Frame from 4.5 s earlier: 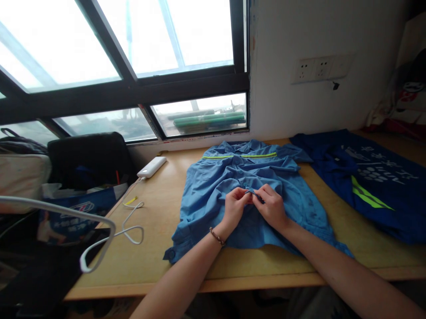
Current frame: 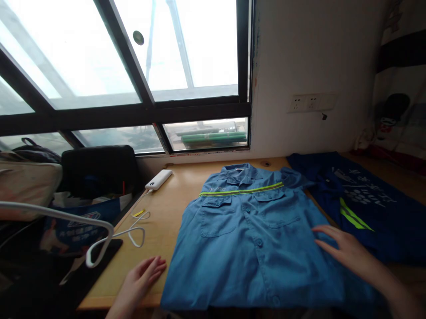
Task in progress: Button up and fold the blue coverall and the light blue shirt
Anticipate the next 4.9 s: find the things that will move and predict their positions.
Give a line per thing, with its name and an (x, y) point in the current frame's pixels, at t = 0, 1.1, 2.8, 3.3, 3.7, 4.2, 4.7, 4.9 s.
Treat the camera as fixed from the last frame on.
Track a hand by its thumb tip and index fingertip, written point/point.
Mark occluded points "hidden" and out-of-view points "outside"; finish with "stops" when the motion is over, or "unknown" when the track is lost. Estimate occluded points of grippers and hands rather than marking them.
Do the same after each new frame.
light blue shirt: (252, 230) (250, 225) (242, 233) (235, 235) stops
right hand: (318, 242)/(311, 233) (249, 201)/(246, 199) (286, 187)/(291, 184) unknown

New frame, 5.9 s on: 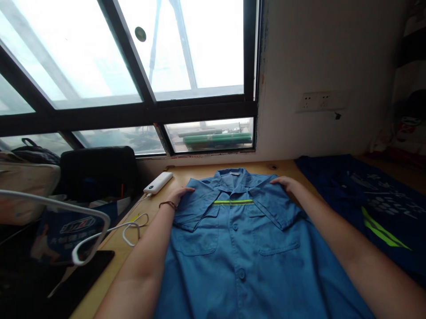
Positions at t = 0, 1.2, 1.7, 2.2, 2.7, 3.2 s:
light blue shirt: (240, 243) (257, 225) (259, 228) (255, 231) stops
left hand: (196, 187)/(191, 191) (191, 243)/(197, 229) (200, 233)/(204, 233) (177, 258)/(178, 237) (175, 270)/(174, 244) (163, 271)/(175, 266)
right hand: (271, 184)/(272, 184) (331, 228)/(323, 218) (326, 225)/(313, 217) (349, 245)/(329, 236) (348, 258)/(327, 233) (338, 264)/(320, 244)

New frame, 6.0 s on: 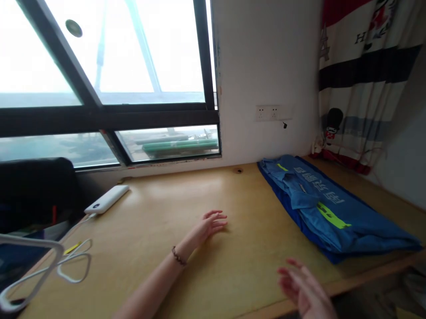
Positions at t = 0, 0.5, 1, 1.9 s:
left hand: (218, 214)/(221, 211) (206, 223)/(208, 220) (206, 226)/(209, 222) (211, 233)/(218, 230)

